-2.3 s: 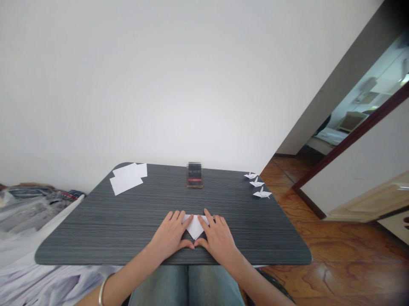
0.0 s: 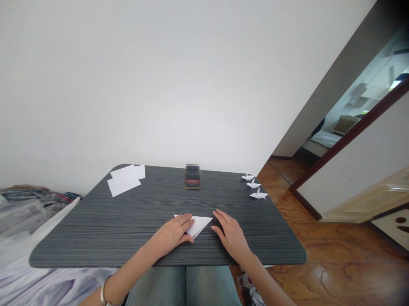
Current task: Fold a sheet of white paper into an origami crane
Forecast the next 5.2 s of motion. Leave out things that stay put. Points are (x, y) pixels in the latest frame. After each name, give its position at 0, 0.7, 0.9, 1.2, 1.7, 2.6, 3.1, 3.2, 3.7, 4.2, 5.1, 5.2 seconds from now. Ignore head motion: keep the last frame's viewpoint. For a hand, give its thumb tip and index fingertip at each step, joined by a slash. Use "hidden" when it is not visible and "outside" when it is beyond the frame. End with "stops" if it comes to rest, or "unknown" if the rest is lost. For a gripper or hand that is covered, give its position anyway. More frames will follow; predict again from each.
white square origami paper: (196, 224) (196, 204) (198, 204) (200, 205) (203, 205) (200, 201) (205, 199) (205, 199) (201, 202) (201, 203) stops
left hand: (193, 240)/(195, 222) (191, 195)/(189, 199) (192, 201)/(190, 201) (192, 208)/(194, 199) (193, 213)/(199, 202) (186, 196)/(189, 195) (188, 196)/(189, 184) (187, 193)/(192, 187) (191, 199)/(187, 180) (188, 198)/(193, 188) (190, 203)/(195, 202) (190, 203)/(195, 201)
right hand: (215, 226)/(213, 214) (204, 202)/(204, 206) (207, 199)/(209, 205) (209, 197)/(212, 204) (213, 196)/(216, 203) (204, 202)/(202, 205) (211, 202)/(213, 194) (211, 202)/(213, 194) (207, 206)/(209, 199) (208, 205)/(209, 203) stops

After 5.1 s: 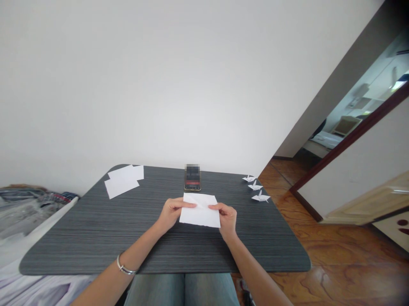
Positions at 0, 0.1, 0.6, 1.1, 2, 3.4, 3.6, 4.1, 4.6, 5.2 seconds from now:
white square origami paper: (200, 210) (200, 210) (199, 199) (199, 199) (197, 200) stops
left hand: (190, 207)/(195, 206) (190, 207)/(195, 205) (192, 204)/(194, 204) (192, 202)/(194, 197) (195, 204)/(195, 199) (196, 206)/(192, 197) (195, 206)/(191, 192) (194, 203)/(191, 191) (195, 204)/(190, 190) (194, 204)/(187, 186)
right hand: (209, 210)/(208, 208) (209, 210)/(209, 209) (208, 204)/(206, 204) stops

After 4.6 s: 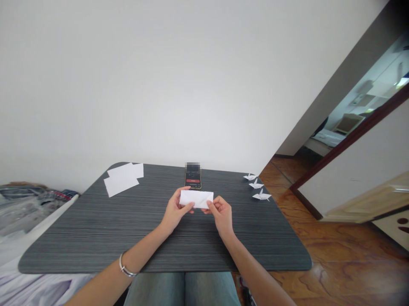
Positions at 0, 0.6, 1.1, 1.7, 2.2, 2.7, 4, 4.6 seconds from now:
right hand: (208, 201)/(211, 206) (206, 202)/(211, 207) (208, 201)/(211, 193) (202, 205)/(200, 204) (201, 204)/(200, 203) (201, 206)/(200, 204) (206, 201)/(202, 201) (205, 202)/(201, 203)

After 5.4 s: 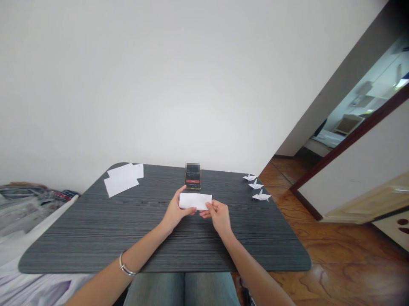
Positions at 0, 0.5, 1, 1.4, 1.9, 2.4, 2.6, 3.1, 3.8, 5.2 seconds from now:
left hand: (196, 208)/(187, 186) (194, 207)/(184, 185) (186, 200)/(179, 184) (195, 208)/(195, 208) (196, 210)/(198, 206) (195, 208)/(196, 203) (193, 206)/(193, 202) (191, 203)/(190, 205) (195, 206)/(194, 196) (188, 203)/(190, 201)
right hand: (205, 201)/(203, 205) (207, 200)/(205, 204) (211, 198)/(208, 202) (205, 201)/(202, 204) (197, 210)/(195, 212) (200, 208)/(199, 211) (204, 206)/(203, 210) (210, 200)/(208, 203) (205, 204)/(201, 203) (213, 204)/(209, 204)

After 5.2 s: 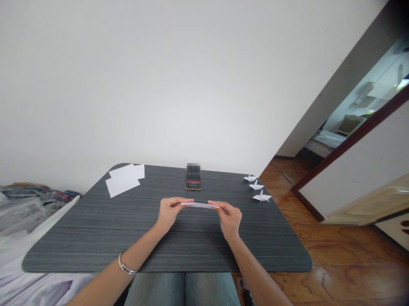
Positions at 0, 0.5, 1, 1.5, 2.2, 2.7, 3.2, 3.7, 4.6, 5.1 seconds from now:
white square origami paper: (200, 205) (200, 207) (202, 208) (200, 203) (196, 200) (193, 200) (196, 200) (197, 200) (201, 198) (202, 196)
left hand: (189, 203)/(192, 201) (189, 205)/(190, 206) (190, 207)/(191, 210) (192, 204)/(192, 202) (195, 205)/(192, 198) (195, 206)/(191, 199) (192, 201)/(192, 200) (194, 204)/(192, 199) (190, 203)/(186, 195) (183, 196)/(183, 191)
right hand: (215, 204)/(211, 204) (216, 205)/(213, 206) (217, 206)/(211, 205) (212, 205)/(211, 205) (205, 204)/(203, 208) (204, 204)/(202, 209) (206, 203)/(202, 207) (207, 202)/(204, 208) (209, 201)/(207, 206) (211, 200)/(208, 206)

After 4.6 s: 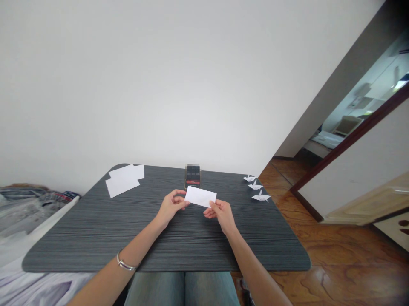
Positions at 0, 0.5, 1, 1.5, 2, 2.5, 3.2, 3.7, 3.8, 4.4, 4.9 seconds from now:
white square origami paper: (201, 197) (202, 196) (198, 202) (196, 201) (192, 197) (199, 198) (198, 200) (192, 195) (191, 196) (200, 202) (200, 206)
left hand: (190, 202)/(186, 194) (184, 196)/(183, 190) (196, 208)/(194, 213) (195, 207)/(192, 212) (190, 202)/(188, 205) (189, 196)/(192, 204) (189, 197)/(192, 201) (192, 203)/(191, 197) (192, 205)/(191, 200) (194, 203)/(196, 200) (190, 201)/(195, 199)
right hand: (209, 200)/(207, 206) (211, 200)/(208, 205) (200, 209)/(200, 212) (201, 210)/(202, 214) (208, 205)/(209, 208) (209, 202)/(208, 206) (210, 201)/(210, 206) (211, 202)/(213, 188) (206, 208)/(205, 192) (207, 212)/(201, 206) (207, 213)/(200, 210)

